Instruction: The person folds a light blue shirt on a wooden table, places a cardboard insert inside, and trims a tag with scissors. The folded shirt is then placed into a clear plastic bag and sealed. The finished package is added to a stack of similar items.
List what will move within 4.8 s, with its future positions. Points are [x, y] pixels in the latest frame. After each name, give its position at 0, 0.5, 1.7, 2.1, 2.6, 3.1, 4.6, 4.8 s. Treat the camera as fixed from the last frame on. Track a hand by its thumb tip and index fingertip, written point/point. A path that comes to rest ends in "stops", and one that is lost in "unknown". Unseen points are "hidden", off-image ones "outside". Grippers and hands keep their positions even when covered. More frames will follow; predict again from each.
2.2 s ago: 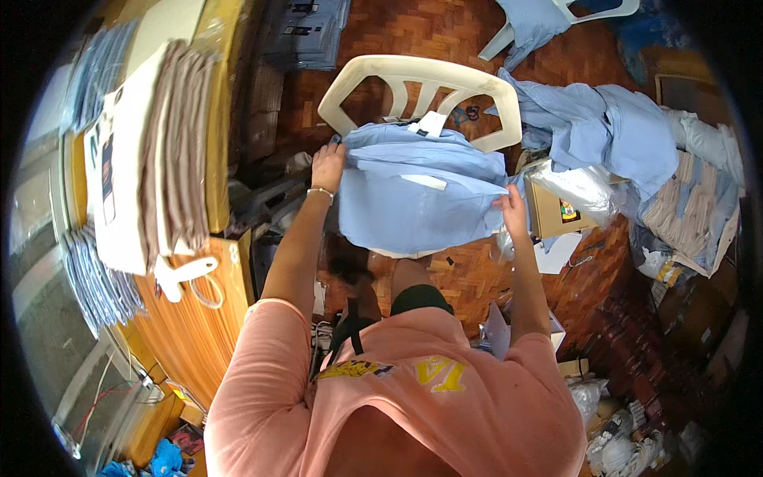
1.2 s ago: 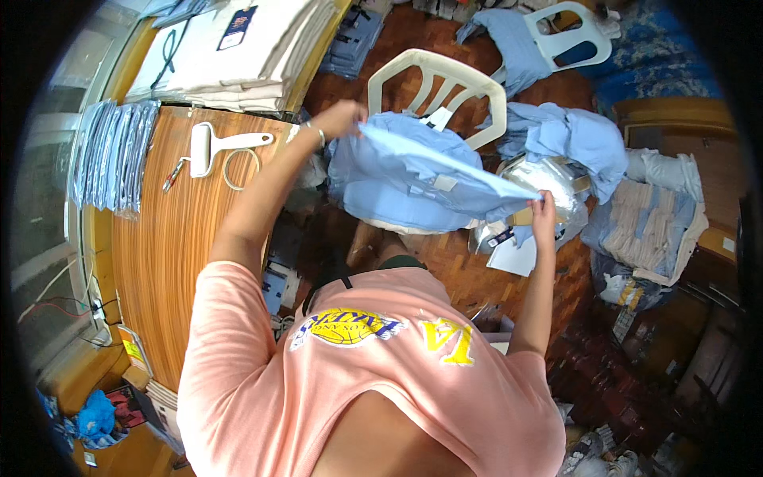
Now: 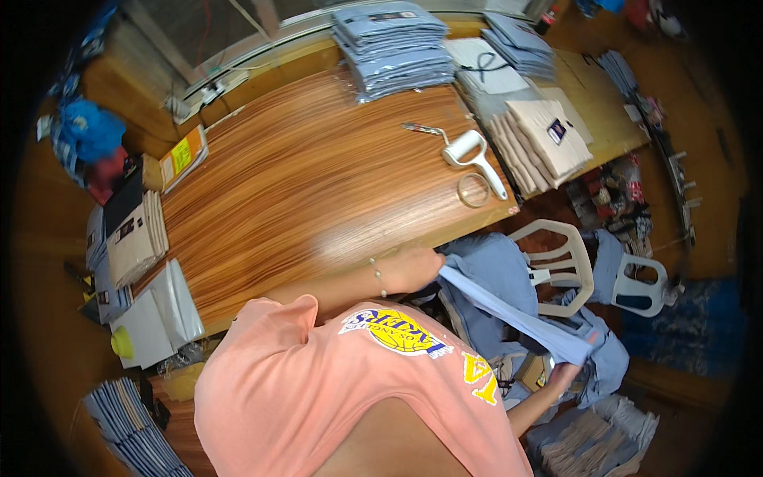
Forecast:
light blue shirt: [513, 316] [485, 110] [256, 197] [268, 212] [270, 209] [279, 210] stops
left hand: [429, 270]/[441, 263] [356, 31]/outside [245, 266]/[225, 256] [252, 279]/[235, 268] [206, 231]/[196, 222] [219, 197]/[209, 185] [207, 209]/[199, 195] [229, 241]/[224, 226]
right hand: [587, 342]/[593, 333] [660, 199]/[689, 183] [400, 216]/[396, 189] [393, 217]/[387, 189] [317, 130]/[308, 123] [270, 78]/[270, 68] [362, 130]/[360, 110] [398, 172]/[398, 148]

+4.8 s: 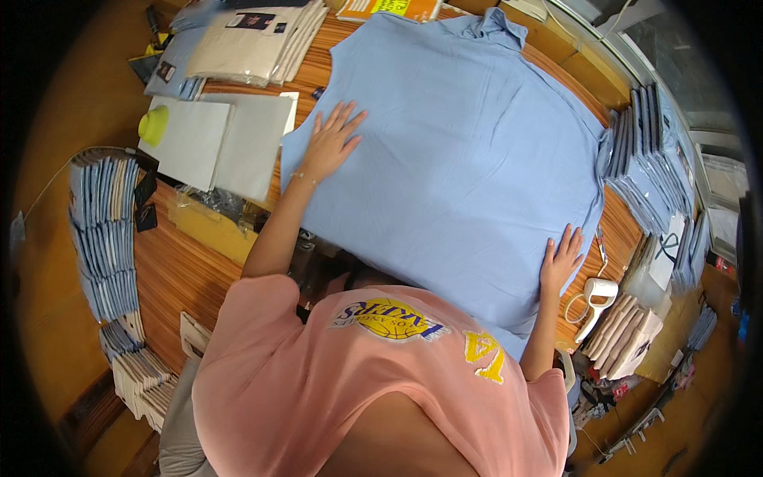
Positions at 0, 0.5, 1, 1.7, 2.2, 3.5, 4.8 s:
light blue shirt: [447, 167] [427, 178] [427, 178] [427, 178] [427, 178] [427, 178] [455, 195]
cardboard insert sheet: [191, 141] [191, 141] [202, 144] [427, 164] [381, 124] [378, 127] [329, 92]
left hand: [357, 135]/[365, 115] [281, 164]/[269, 143] [187, 157]/[187, 156] [323, 126]/[316, 103] [357, 174]/[349, 140] [359, 167]/[350, 144] [353, 220]/[370, 219]
right hand: [550, 239]/[570, 224] [535, 297]/[564, 294] [498, 251]/[500, 232] [479, 183]/[491, 169] [433, 138]/[444, 128] [430, 150]/[442, 128] [528, 319]/[532, 319]

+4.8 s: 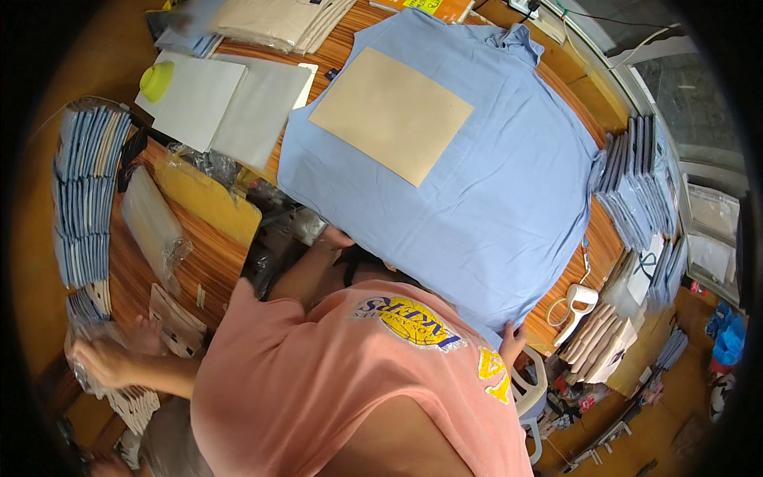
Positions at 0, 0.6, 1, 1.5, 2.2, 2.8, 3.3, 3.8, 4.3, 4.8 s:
light blue shirt: [453, 191] [549, 218] [565, 179] [568, 145] [573, 179] [571, 183] [581, 186] [570, 175] [509, 187] [417, 154]
left hand: [344, 205]/[361, 206] [391, 109]/[384, 85] [442, 133]/[449, 122] [456, 121]/[454, 112] [458, 119]/[457, 109] [458, 119]/[458, 109] [458, 120]/[458, 110] [458, 119]/[457, 109] [429, 161]/[433, 150] [340, 125]/[327, 110]
right hand: [508, 321]/[512, 322] [576, 270]/[572, 260] [580, 258]/[581, 239] [583, 240]/[582, 231] [549, 268]/[553, 272] [554, 269]/[557, 274] [556, 263]/[563, 266] [565, 265]/[580, 264] [511, 281]/[532, 267] [411, 51]/[418, 67]

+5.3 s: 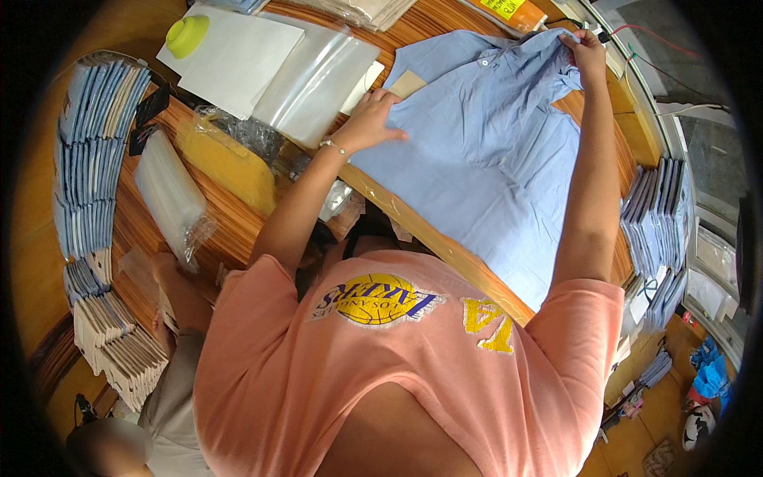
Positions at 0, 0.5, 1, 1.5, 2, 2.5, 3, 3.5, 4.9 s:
light blue shirt: [483, 161] [486, 170] [503, 178] [509, 191] [509, 187] [529, 191] [524, 181] [509, 216] [503, 226]
left hand: [404, 135]/[400, 101] [414, 111]/[413, 96] [404, 129]/[427, 143] [350, 125]/[367, 127] [403, 139]/[394, 105] [494, 127]/[500, 109] [508, 30]/[498, 20] [429, 173]/[436, 144] [483, 192]/[498, 183]
right hand: [558, 32]/[568, 37] [585, 69]/[587, 63] [587, 263]/[591, 260] [532, 294]/[535, 289] [575, 276]/[575, 267] [598, 237]/[613, 225] [626, 231]/[627, 224] [561, 315]/[566, 304] [589, 275]/[593, 277]

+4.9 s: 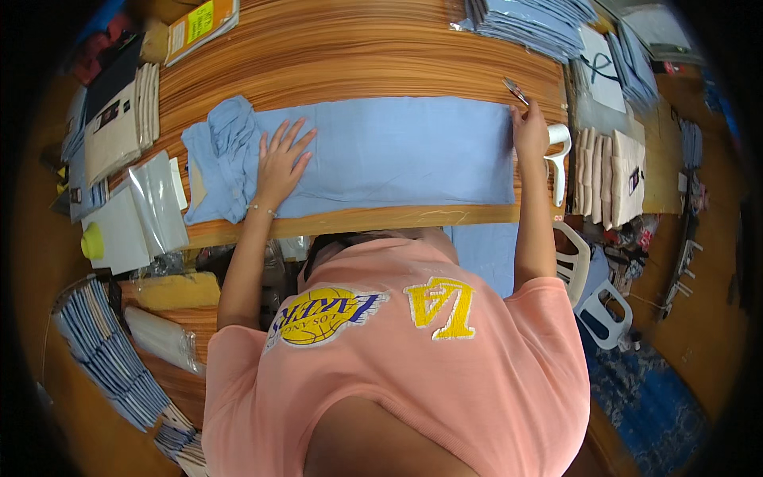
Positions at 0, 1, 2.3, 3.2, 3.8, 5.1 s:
light blue shirt: [364, 155] [309, 165] [319, 158] [322, 160] [332, 151] [324, 158]
left hand: [311, 151]/[316, 131] [259, 165]/[263, 152] [217, 137]/[212, 133] [210, 143]/[207, 137] [315, 191]/[318, 188] [221, 124]/[215, 113]
right hand: [513, 110]/[523, 108] [275, 100]/[246, 102] [439, 122]/[448, 119] [448, 126]/[456, 123] [442, 126]/[450, 119] [447, 131]/[461, 120]

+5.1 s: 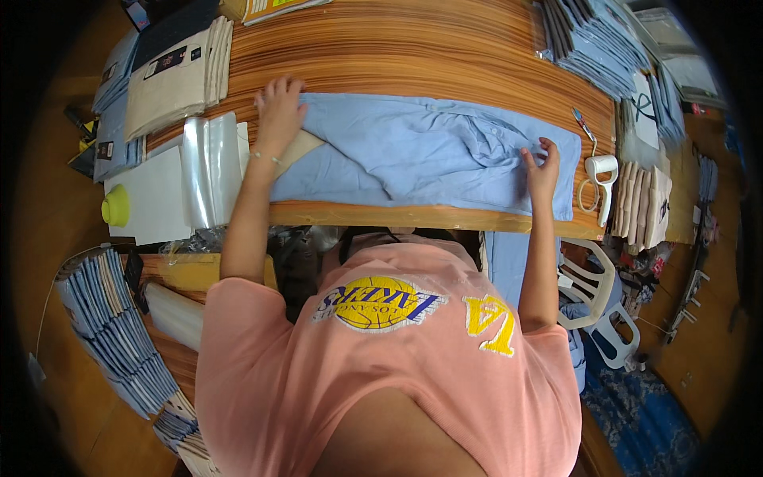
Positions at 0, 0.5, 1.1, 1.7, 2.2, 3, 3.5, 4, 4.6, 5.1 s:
light blue shirt: [417, 153] [443, 155] [435, 153] [428, 153] [416, 151] [469, 155] [459, 141] [457, 136] stops
cardboard insert sheet: [299, 147] [299, 147] [299, 147] [299, 147] [299, 147] [425, 99] [427, 88] [428, 78] hidden hidden
left hand: [305, 98]/[300, 85] [450, 172]/[460, 137] [491, 155]/[493, 153] [479, 152]/[460, 125] [512, 214]/[503, 170] [420, 144]/[408, 137] [394, 118]/[382, 115] [385, 113]/[379, 104] [380, 106]/[383, 101] [382, 103]/[387, 101]
right hand: [526, 148]/[539, 140] [559, 178]/[572, 171] [558, 179]/[558, 154] [520, 174]/[518, 157] [522, 144]/[507, 143] [488, 106]/[465, 92] [473, 84]/[475, 86] [473, 77]/[481, 78] [481, 74]/[469, 70] [476, 75]/[467, 63]

